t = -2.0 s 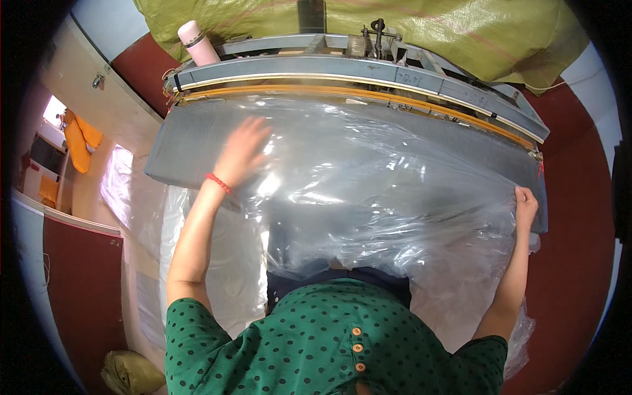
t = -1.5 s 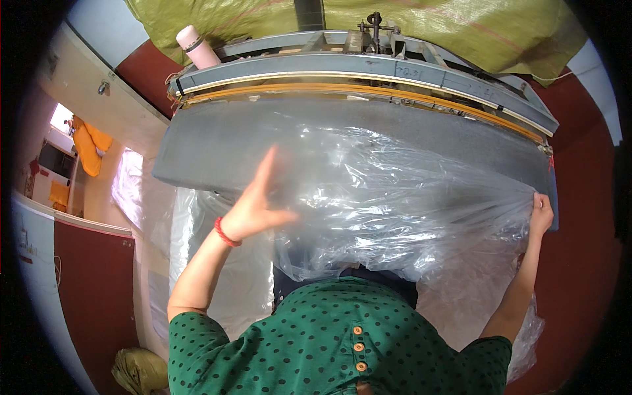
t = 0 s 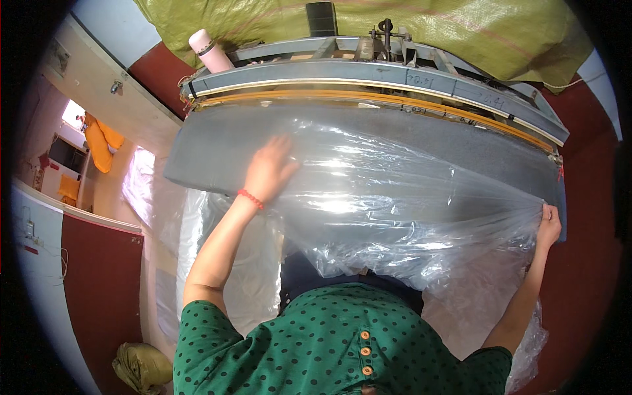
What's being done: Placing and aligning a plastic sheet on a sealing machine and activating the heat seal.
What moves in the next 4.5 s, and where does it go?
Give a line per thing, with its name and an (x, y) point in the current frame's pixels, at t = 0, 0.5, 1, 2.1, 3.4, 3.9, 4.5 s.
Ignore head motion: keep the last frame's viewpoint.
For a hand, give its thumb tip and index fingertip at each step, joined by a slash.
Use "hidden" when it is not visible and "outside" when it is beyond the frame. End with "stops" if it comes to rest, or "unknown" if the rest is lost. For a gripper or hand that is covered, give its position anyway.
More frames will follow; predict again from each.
clear plastic sheet: (385, 202) (391, 194) (401, 166) (441, 248) (453, 273) (447, 278) (447, 278)
long clear plastic film sheet: (242, 267) (242, 267) (242, 267) (242, 267) (235, 251) (227, 250) (221, 250)
left hand: (294, 161)/(288, 145) (272, 113)/(269, 114) (250, 95)/(249, 99) (350, 247)/(356, 232) (210, 207)/(204, 201) (165, 258)/(166, 259) (201, 252)/(196, 239)
right hand: (548, 204)/(548, 208) (550, 188)/(549, 189) (528, 137)/(530, 143) (464, 284)/(464, 282) (467, 266)/(471, 256) (544, 318)/(549, 318) (553, 245)/(564, 232)

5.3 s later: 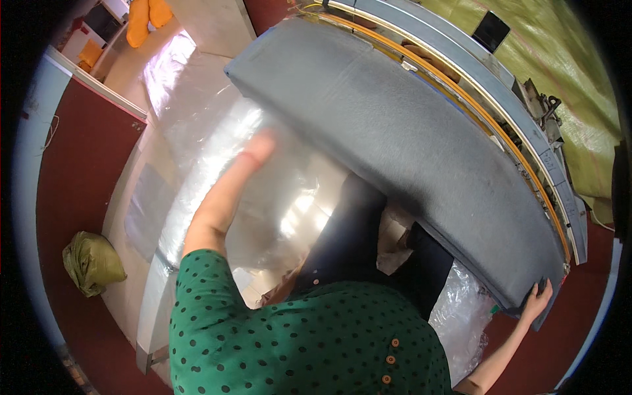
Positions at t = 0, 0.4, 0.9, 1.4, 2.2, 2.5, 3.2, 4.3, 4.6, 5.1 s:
long clear plastic film sheet: (262, 193) (273, 184) (262, 178) (264, 168) (263, 201) (307, 261) (435, 257) (476, 212) (537, 245) (501, 230)
left hand: (271, 142)/(271, 137) (285, 145)/(280, 135) (287, 170)/(287, 170) (315, 176)/(320, 171) (223, 173)/(222, 170) (410, 262)/(418, 257) (495, 218)/(491, 204) (308, 58)/(302, 50) (338, 56)/(330, 43) (270, 46)/(268, 31)
right hand: (540, 286)/(549, 280) (534, 294)/(541, 287) (534, 292)/(539, 288) (536, 290)/(540, 287) (514, 237)/(517, 228) (383, 271)/(384, 234) (508, 308)/(510, 304) (527, 306)/(529, 305) (569, 304)/(567, 304) (536, 287)/(547, 289)

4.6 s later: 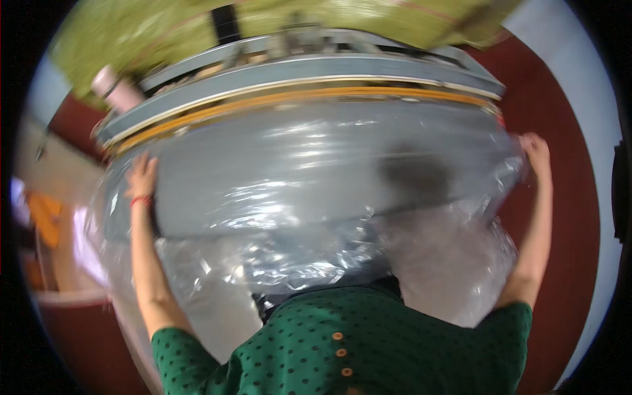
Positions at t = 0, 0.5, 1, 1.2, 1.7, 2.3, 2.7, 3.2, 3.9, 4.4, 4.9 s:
long clear plastic film sheet: (321, 193) (321, 193) (243, 220) (212, 271) (236, 264) (199, 301) (240, 269) (382, 208) (377, 205) (369, 196) (372, 199)
left hand: (152, 162)/(144, 156) (120, 188)/(112, 179) (108, 249)/(103, 243) (153, 325)/(144, 325) outside (129, 274)/(135, 275) (93, 160)/(101, 158) (162, 134)/(163, 141) (170, 155)/(171, 161) (171, 156)/(173, 162) (181, 155)/(182, 161)
right hand: (524, 139)/(522, 139) (474, 158)/(490, 147) (471, 143)/(478, 131) (480, 118)/(478, 107) unknown

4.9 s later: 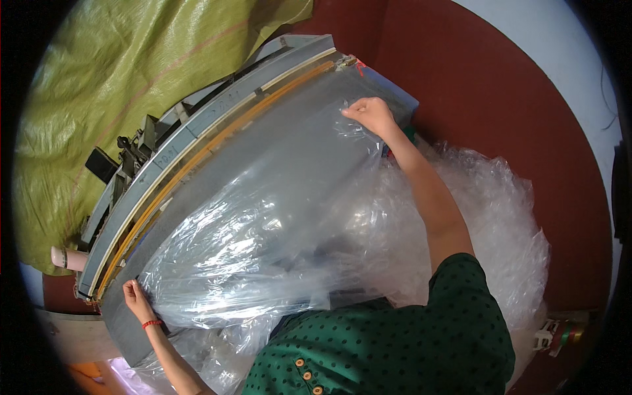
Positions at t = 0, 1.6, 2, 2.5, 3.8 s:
long clear plastic film sheet: (267, 232) (250, 257) (185, 312) (205, 285) (223, 277)
left hand: (133, 281)/(136, 284) (159, 323)/(154, 314) unknown
right hand: (349, 108)/(356, 113) (364, 94)/(368, 94) (369, 87)/(376, 86) (386, 84)/(394, 84) (418, 71)/(419, 72)

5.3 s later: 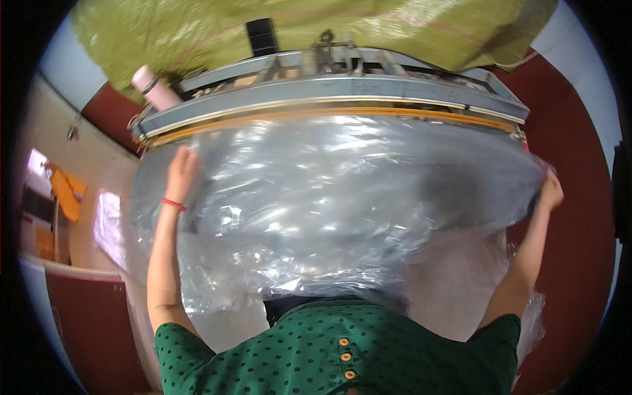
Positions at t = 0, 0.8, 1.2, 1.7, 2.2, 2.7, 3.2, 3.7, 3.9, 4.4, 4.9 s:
long clear plastic film sheet: (341, 202) (312, 251) (321, 274) (350, 218) (408, 226) (420, 212) (342, 235) (316, 217) (312, 216) (314, 211) (354, 200)
left hand: (192, 155)/(191, 160) (199, 236)/(195, 239) (139, 236)/(142, 230) (154, 177)/(147, 170) (360, 156)/(364, 153) (506, 236)/(509, 230) (139, 260)/(141, 261) (200, 206)/(190, 183) (210, 193)/(197, 167) (212, 165)/(203, 145) (175, 145)/(177, 149)
right hand: (547, 167)/(548, 168) (443, 170)/(444, 169) (567, 200)/(564, 201) (535, 183)/(537, 185) (534, 173)/(533, 175) (532, 172)/(531, 174) (534, 171)/(534, 172) (534, 174)/(535, 176) (535, 175)/(535, 175) (555, 192)/(554, 191) (540, 154)/(537, 155)

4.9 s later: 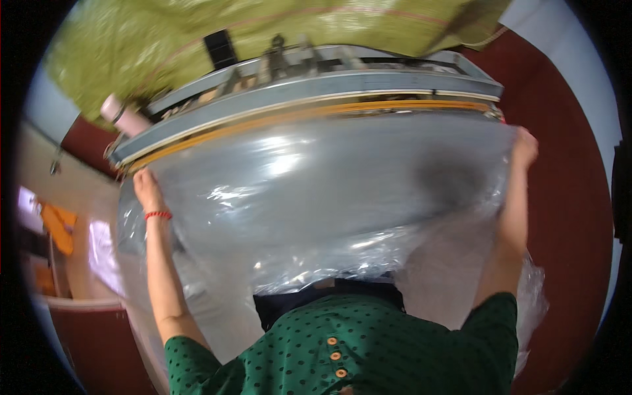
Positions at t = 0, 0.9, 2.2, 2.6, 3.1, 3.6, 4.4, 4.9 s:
long clear plastic film sheet: (326, 202) (321, 193) (300, 255) (319, 226) (347, 218) (357, 210) (349, 205) (333, 193)
left hand: (150, 169)/(152, 173) (143, 163)/(146, 162) (162, 274)/(162, 270) (138, 198)/(133, 190) (207, 162)/(209, 162) (371, 155)/(357, 155) (245, 123)/(250, 128) (222, 132)/(221, 136)
right hand: (519, 129)/(517, 131) (484, 104)/(482, 108) (503, 141)/(502, 141) (513, 153)/(515, 155) (506, 149)/(509, 153) (504, 149)/(507, 153) (455, 117)/(456, 119) (432, 103)/(436, 107)

